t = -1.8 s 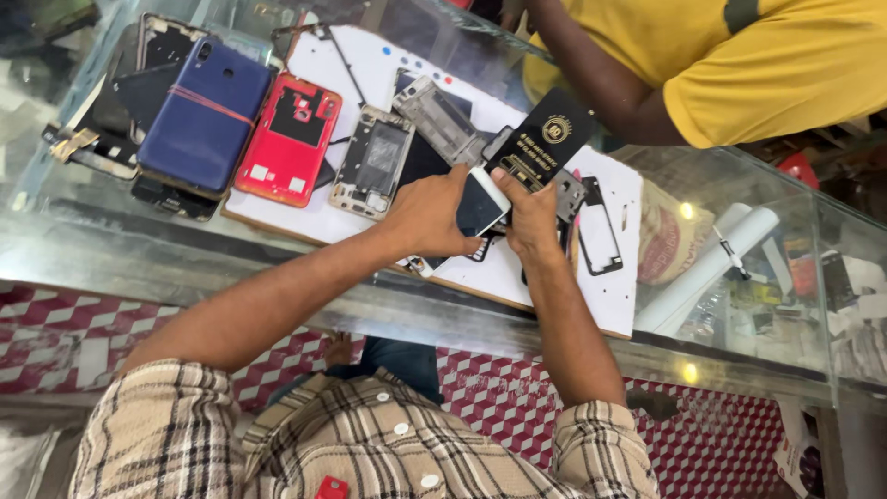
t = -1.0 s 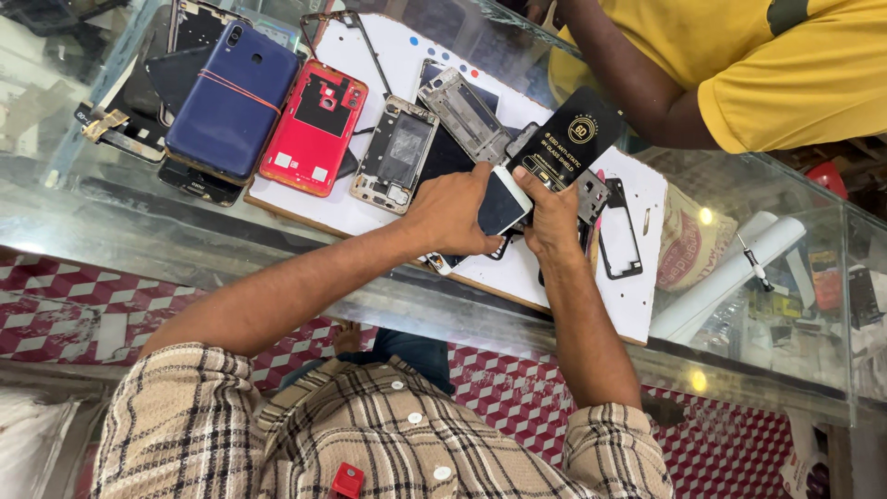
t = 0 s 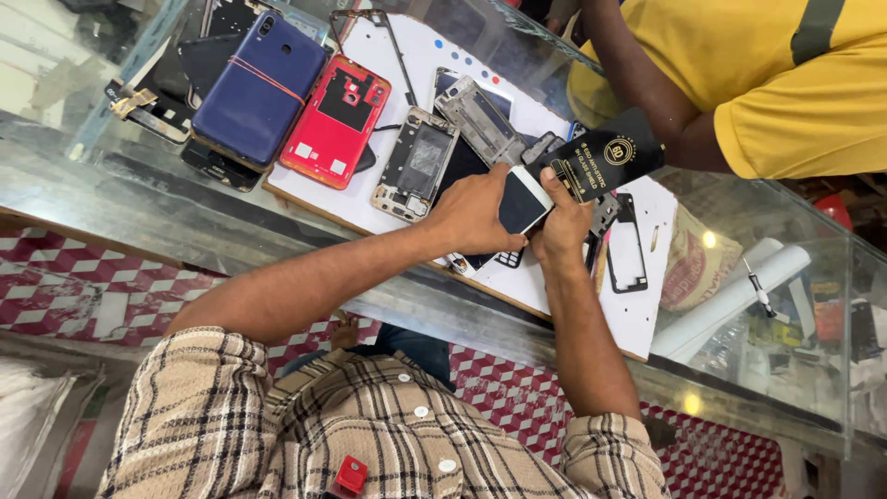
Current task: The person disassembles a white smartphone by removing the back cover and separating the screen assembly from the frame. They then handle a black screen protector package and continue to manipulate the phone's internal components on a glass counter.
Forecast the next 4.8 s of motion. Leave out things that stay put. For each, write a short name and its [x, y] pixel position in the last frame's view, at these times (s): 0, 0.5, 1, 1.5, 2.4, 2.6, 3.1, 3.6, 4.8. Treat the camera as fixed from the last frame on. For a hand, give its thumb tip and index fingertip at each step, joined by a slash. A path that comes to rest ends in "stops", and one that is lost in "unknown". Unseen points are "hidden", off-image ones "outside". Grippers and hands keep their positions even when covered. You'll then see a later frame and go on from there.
white smartphone: [514, 208] [518, 212] [520, 213] [519, 220] [520, 216] [525, 213] [572, 100] [498, 134] [501, 153]
black screen protector package with gold print: [601, 159] [595, 154] [610, 160] [591, 161] [574, 152] [585, 146] [621, 153] [569, 171] [574, 154]
left hand: [518, 244]/[502, 181] [519, 247]/[504, 182] [517, 249]/[501, 188] [512, 255]/[502, 198] [506, 259]/[518, 129] [507, 259]/[541, 120] [536, 144]/[527, 70] [495, 104]/[531, 113] [472, 85]/[537, 117]
right hand: [545, 170]/[561, 157] [546, 175]/[562, 160] [555, 173]/[569, 160] [541, 183]/[545, 172] [554, 188]/[555, 165] [560, 190]/[564, 162] [608, 147]/[598, 141] [549, 173]/[550, 148] [536, 181]/[545, 142]

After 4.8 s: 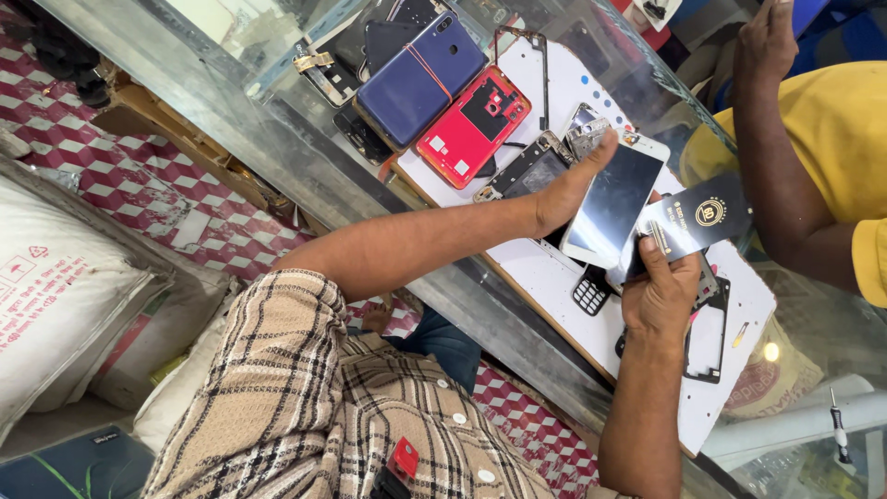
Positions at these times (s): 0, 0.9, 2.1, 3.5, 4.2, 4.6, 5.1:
white smartphone: [614, 201] [597, 207] [585, 213] [611, 210] [626, 217] stops
black screen protector package with gold print: [689, 223] [684, 236] [698, 247] [655, 284] [676, 281] [695, 279] [704, 276]
left hand: [611, 131]/[659, 178] [592, 138]/[634, 170] [590, 143]/[623, 186] [597, 266]/[613, 142] [603, 273]/[623, 163] [600, 279]/[627, 166] [605, 277]/[617, 167]
right hand: [641, 236]/[660, 203] [627, 242]/[648, 230] [641, 241]/[641, 245] [604, 245]/[616, 249] [637, 237]/[653, 235] [650, 240]/[669, 234] [652, 234]/[665, 227]

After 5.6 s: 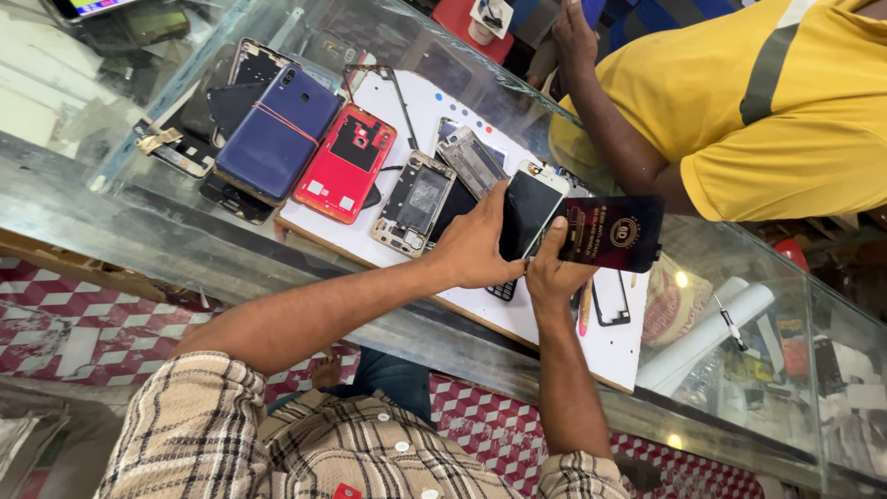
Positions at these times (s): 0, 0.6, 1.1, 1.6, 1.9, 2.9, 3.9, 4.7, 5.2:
white smartphone: [528, 215] [524, 220] [519, 220] [529, 211] [526, 208] [525, 213] [542, 200] [530, 202] [531, 204]
black screen protector package with gold print: [604, 231] [611, 220] [604, 218] [627, 215] [627, 227] [609, 237] [642, 233] [619, 227] [622, 226]
left hand: [523, 263]/[501, 175] [522, 269]/[492, 183] [524, 272]/[489, 192] [529, 272]/[495, 185] [523, 270]/[495, 180] [517, 274]/[508, 183] [540, 259]/[515, 165] [517, 250]/[507, 161] [519, 255]/[508, 165]
right hand: [559, 219]/[570, 209] [564, 212]/[570, 206] [553, 209]/[557, 209] [563, 204]/[577, 191] [553, 211]/[575, 193] [547, 243]/[590, 217] [555, 229]/[580, 203] [564, 208]/[593, 198] [568, 209]/[594, 202]

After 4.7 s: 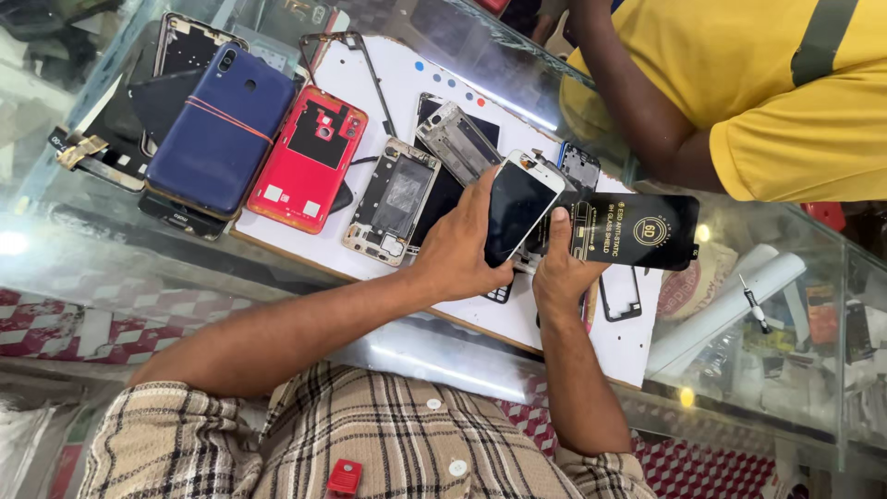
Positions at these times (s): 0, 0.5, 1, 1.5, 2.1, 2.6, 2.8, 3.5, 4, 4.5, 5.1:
white smartphone: [520, 209] [521, 212] [520, 212] [520, 199] [538, 210] [519, 178] [510, 162] [514, 191] [523, 200] [510, 192] [494, 198]
black screen protector package with gold print: [624, 230] [628, 228] [619, 222] [601, 215] [660, 215] [684, 216] [530, 233] [512, 264] stops
left hand: [506, 263]/[491, 163] [509, 269]/[493, 167] [513, 268]/[488, 168] [513, 255]/[482, 152] [511, 256]/[524, 176] [507, 222]/[514, 152] [497, 199]/[514, 144] [497, 243]/[524, 161] [502, 222]/[514, 166] [486, 214]/[514, 182] [487, 205]/[493, 183]
right hand: [560, 212]/[594, 198] [565, 211]/[596, 200] [557, 203]/[575, 191] [566, 209]/[582, 193] [636, 237]/[635, 219] [682, 244]/[689, 213] [543, 248]/[540, 244] [497, 268]/[538, 205] [553, 255]/[562, 213] [558, 221]/[567, 212] [536, 234]/[543, 232]

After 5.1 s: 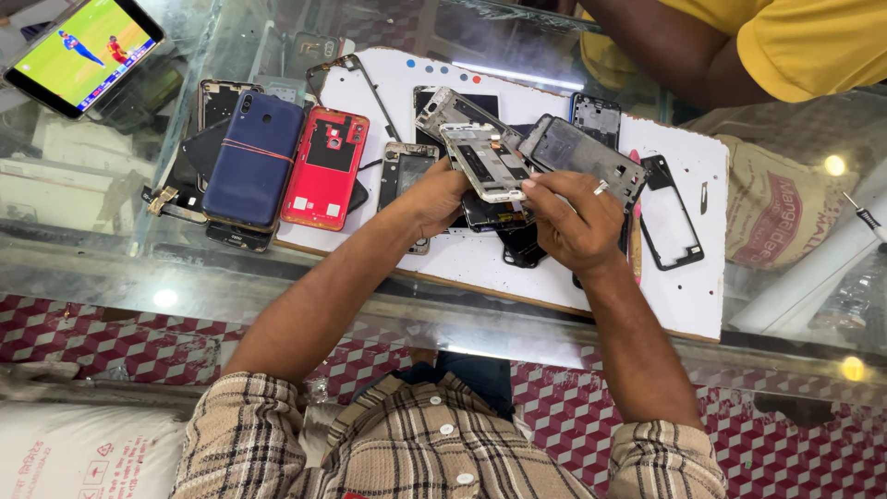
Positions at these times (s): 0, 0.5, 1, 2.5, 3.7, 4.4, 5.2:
white smartphone: [489, 164] [492, 167] [492, 173] [512, 163] [527, 170] [524, 157] [531, 170]
left hand: [492, 174]/[501, 153] [498, 177]/[507, 151] [496, 166]/[517, 150] [517, 182]/[518, 150] [494, 205]/[519, 124] [510, 174]/[509, 127] [534, 180]/[519, 156]
right hand: [525, 187]/[526, 181] [533, 189]/[530, 191] [534, 204]/[528, 209] [558, 184]/[545, 191] [593, 182]/[602, 175] [578, 194]/[577, 164] [559, 200]/[541, 145]

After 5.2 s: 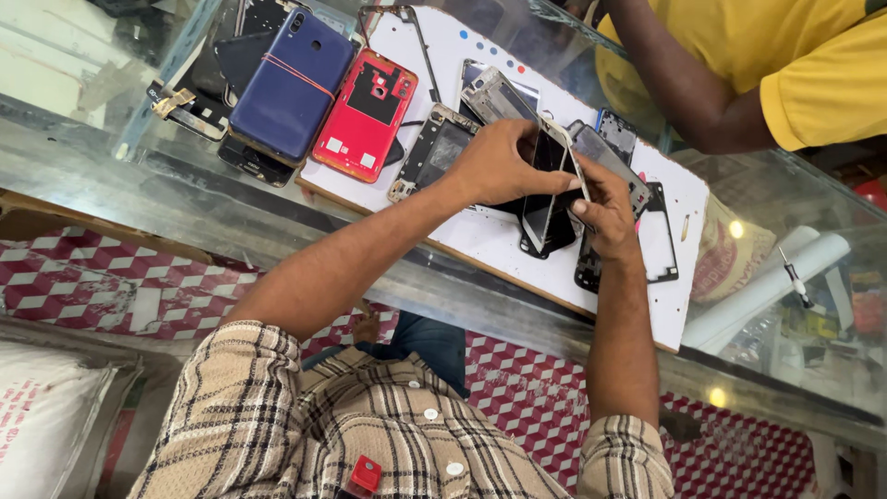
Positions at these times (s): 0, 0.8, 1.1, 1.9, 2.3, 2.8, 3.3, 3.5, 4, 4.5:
white smartphone: [557, 173] [554, 178] [555, 177] [570, 135] [576, 113] [581, 132] [578, 148] [581, 149] [561, 175] [557, 173]
white work board: [510, 177] [510, 177] [510, 177] [510, 177] [523, 194] [520, 203] [524, 214] [522, 202] stops
left hand: [568, 184]/[548, 157] [553, 177]/[549, 154] [552, 176]/[555, 150] [550, 122]/[538, 91] [570, 110]/[561, 63] [579, 132]/[569, 93] [578, 155]/[566, 112] [579, 159]/[559, 101] [563, 187]/[560, 135] [553, 195]/[554, 157]
right hand: [579, 207]/[564, 151] [564, 208]/[552, 151] [566, 209]/[555, 151] [638, 177]/[626, 193] [433, 269]/[469, 233] [455, 257]/[464, 249] [471, 301]/[474, 289] [611, 239]/[613, 237] [559, 195]/[580, 123] [554, 201]/[562, 126]

